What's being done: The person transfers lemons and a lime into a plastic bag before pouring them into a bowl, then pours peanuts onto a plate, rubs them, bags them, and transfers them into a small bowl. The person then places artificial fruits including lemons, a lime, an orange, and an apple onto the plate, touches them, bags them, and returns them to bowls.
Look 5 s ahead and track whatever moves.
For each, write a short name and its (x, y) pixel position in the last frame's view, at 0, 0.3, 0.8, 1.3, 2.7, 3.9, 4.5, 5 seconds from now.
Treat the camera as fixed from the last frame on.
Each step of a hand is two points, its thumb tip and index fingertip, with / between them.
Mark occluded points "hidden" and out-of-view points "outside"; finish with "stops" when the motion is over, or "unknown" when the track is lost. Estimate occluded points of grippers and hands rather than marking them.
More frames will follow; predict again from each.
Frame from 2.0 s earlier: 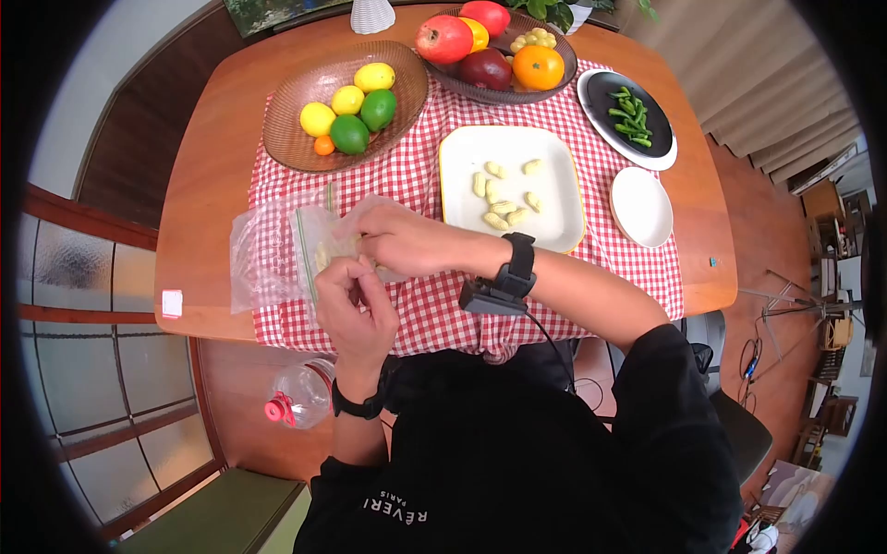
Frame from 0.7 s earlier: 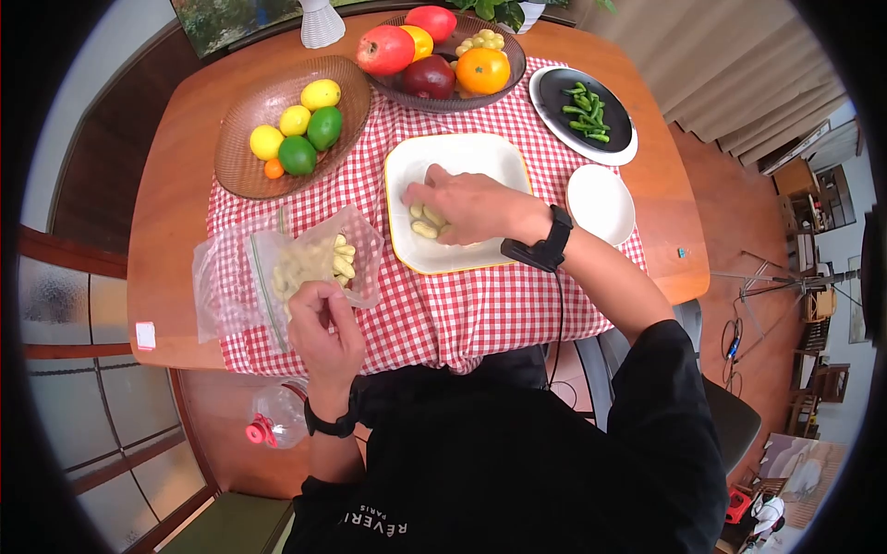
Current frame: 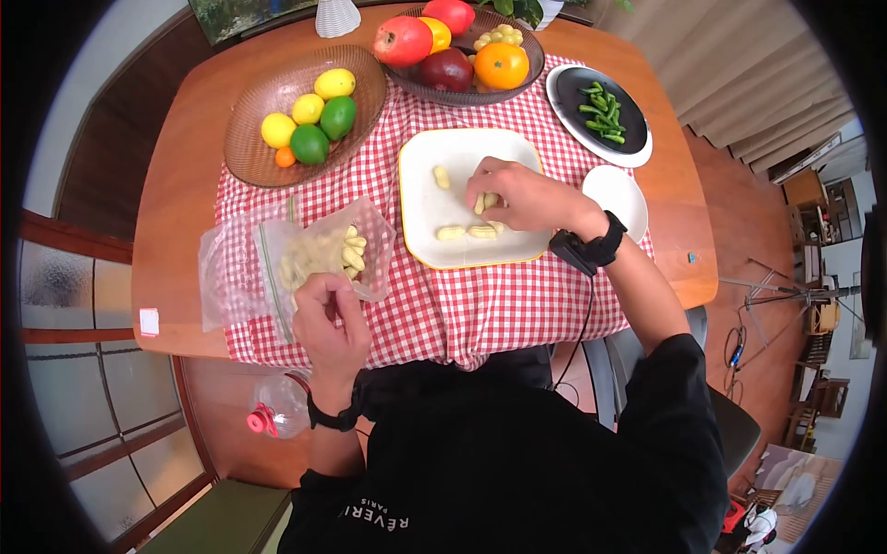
bunch of peanuts: (480, 208) (464, 197) (443, 210) (448, 223) (463, 208) (455, 193) (485, 213) (473, 216)
right hand: (488, 216)/(473, 204) (450, 226)/(433, 209) (417, 222)/(394, 195) (465, 240)/(440, 209) (475, 224)/(454, 220) (463, 211)/(442, 169) (500, 212)/(484, 199) (484, 231)/(463, 203)

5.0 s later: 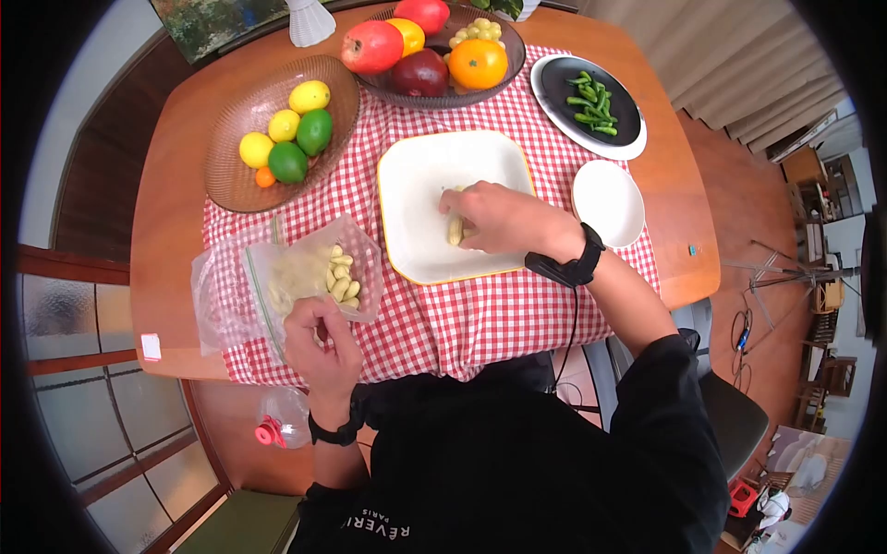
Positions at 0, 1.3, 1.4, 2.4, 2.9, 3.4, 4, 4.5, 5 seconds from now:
clear zip plastic bag: (313, 277) (310, 278) (311, 276) (320, 268) (259, 271) (488, 116) (671, 207) (682, 224) (692, 228)
bunch of peanuts: (457, 226) (443, 199) (391, 245) (340, 271) (271, 288) (505, 158) (674, 238) (675, 254) (696, 258)
left hand: (331, 304)/(323, 305) (328, 305)/(321, 304) (332, 304)/(325, 303) (372, 280)/(321, 226) (211, 272)/(199, 253) (415, 77)/(415, 47) (303, 196)/(284, 170) (271, 195)/(249, 171) (354, 322)/(316, 290)
right hand: (470, 240)/(447, 212) (453, 205)/(431, 195) (402, 252)/(383, 240) (546, 129)/(528, 125) (542, 135)/(520, 130) (570, 152)/(478, 136) (704, 240)/(684, 213) (700, 255)/(682, 230) (714, 252)/(699, 234)

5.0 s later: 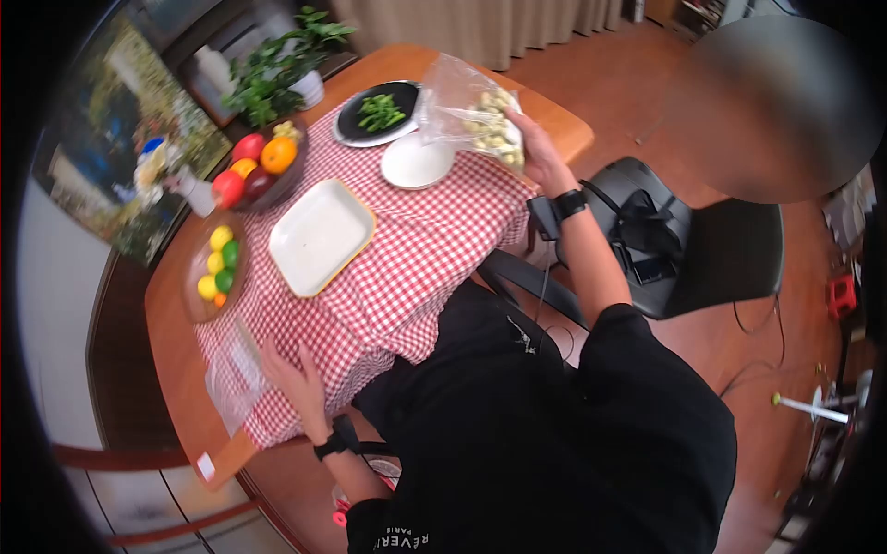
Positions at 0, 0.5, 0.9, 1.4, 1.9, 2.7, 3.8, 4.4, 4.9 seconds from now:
clear zip plastic bag: (473, 115) (458, 125) (442, 132) (420, 135) (417, 135) (412, 137) stops
bunch of peanuts: (496, 127) (477, 127) (455, 137) (427, 148) (419, 154) stops
right hand: (505, 110)/(487, 112) (484, 106)/(478, 109) (453, 101)/(457, 93) (413, 109)/(413, 88) (412, 105)/(404, 88) (393, 104)/(395, 103) (380, 94)/(378, 91) (379, 87)/(373, 82) (383, 87)/(376, 83)

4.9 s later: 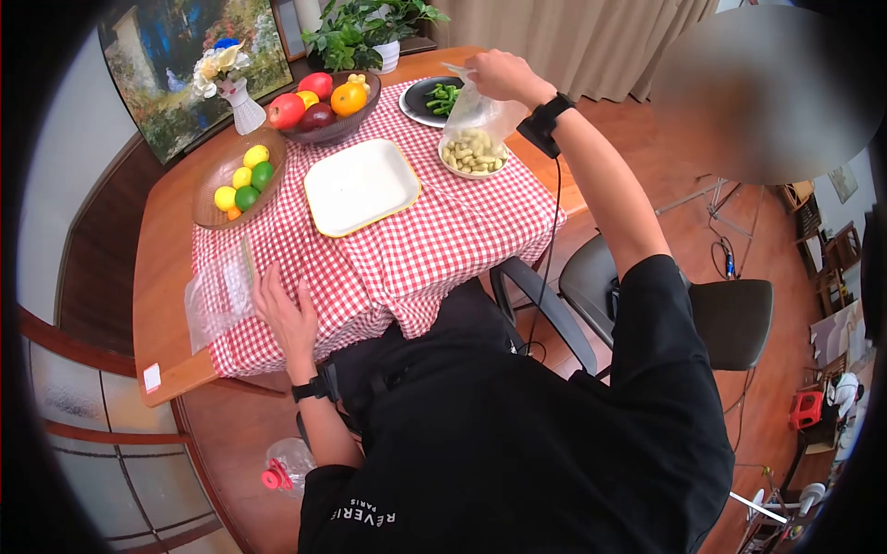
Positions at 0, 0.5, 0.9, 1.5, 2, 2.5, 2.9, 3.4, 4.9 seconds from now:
clear zip plastic bag: (478, 125) (465, 73) (342, 132) (206, 273) (242, 263) stops
left hand: (299, 282)/(273, 264) (297, 283)/(273, 265) (306, 239)/(279, 214) (206, 288)/(194, 279) (271, 292)/(255, 268) (316, 176)/(324, 161) (291, 171)/(296, 161) (292, 165)/(297, 151) (291, 166)/(295, 148)
right hand: (474, 76)/(468, 70) (474, 34)/(478, 31) (387, 111)/(372, 114) (356, 135)/(344, 132) (394, 120)/(384, 120) (402, 118)/(393, 115) (416, 115)/(406, 113) (434, 105)/(428, 101) (484, 108)/(489, 114)

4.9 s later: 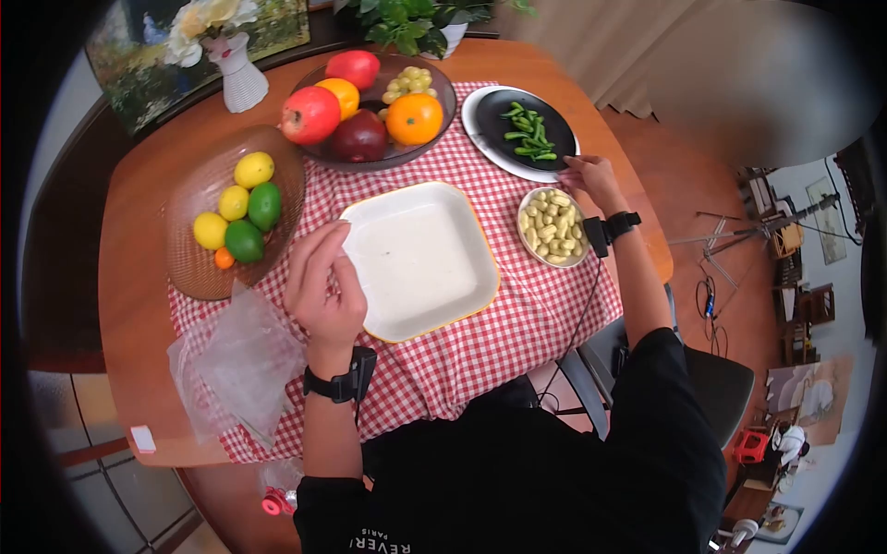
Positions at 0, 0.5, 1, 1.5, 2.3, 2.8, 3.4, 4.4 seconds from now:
yellow lemon: (209, 230) (209, 230) (209, 230) (220, 236) (396, 235) (403, 218) stops
yellow lemon: (233, 201) (233, 201) (233, 201) (233, 201) (233, 201) (233, 201) (231, 221) (398, 266)
green lime: (244, 241) (244, 241) (244, 241) (248, 239) (442, 267) (455, 269) (455, 269) (440, 250)
left hand: (332, 250)/(341, 224) (363, 255)/(371, 229) (239, 259)/(212, 224) (257, 259)/(238, 229) (443, 299)/(429, 242) (237, 240)/(229, 176) (234, 237)/(225, 179) (401, 293)/(402, 243)
right hand: (567, 156)/(566, 161) (599, 248)/(583, 250) (494, 255)/(486, 255) (525, 224)/(513, 224) (515, 221)/(502, 223) (507, 230)/(494, 232) (500, 233)/(487, 233) (429, 258)/(434, 235)

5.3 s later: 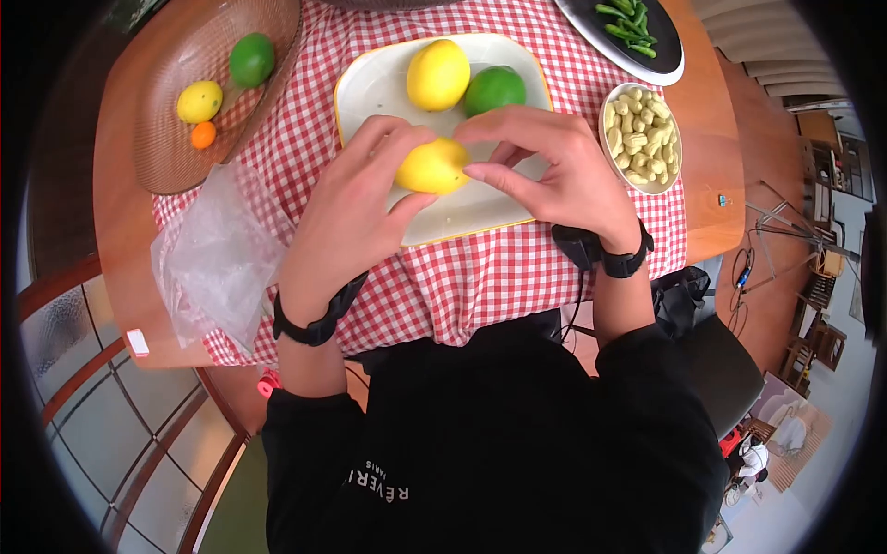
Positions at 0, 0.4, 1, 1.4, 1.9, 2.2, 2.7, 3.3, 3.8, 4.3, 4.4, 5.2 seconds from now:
yellow lemon: (432, 166) (444, 169) (442, 159) (441, 159) (446, 152) (453, 159) (443, 141) (446, 152) (441, 153) (447, 164) (445, 162) (437, 154)
left hand: (426, 199)/(428, 141) (433, 190)/(426, 138) (418, 176)/(419, 138) (431, 194)/(439, 137) (427, 197)/(451, 142) (430, 192)/(440, 137) (420, 192)/(444, 141) (427, 202)/(447, 130) (426, 194)/(441, 141) (437, 196)/(455, 140) (436, 203)/(455, 141) (431, 185)/(445, 132)
right hand: (469, 173)/(461, 144) (474, 193)/(448, 143) (472, 180)/(457, 130) (473, 180)/(463, 135) (474, 179)/(461, 131) (476, 181)/(459, 126) (479, 169)/(460, 122) (474, 182)/(464, 127) (476, 173)/(467, 134) (488, 166)/(474, 148) (486, 157)/(474, 136) (477, 169)/(476, 137)

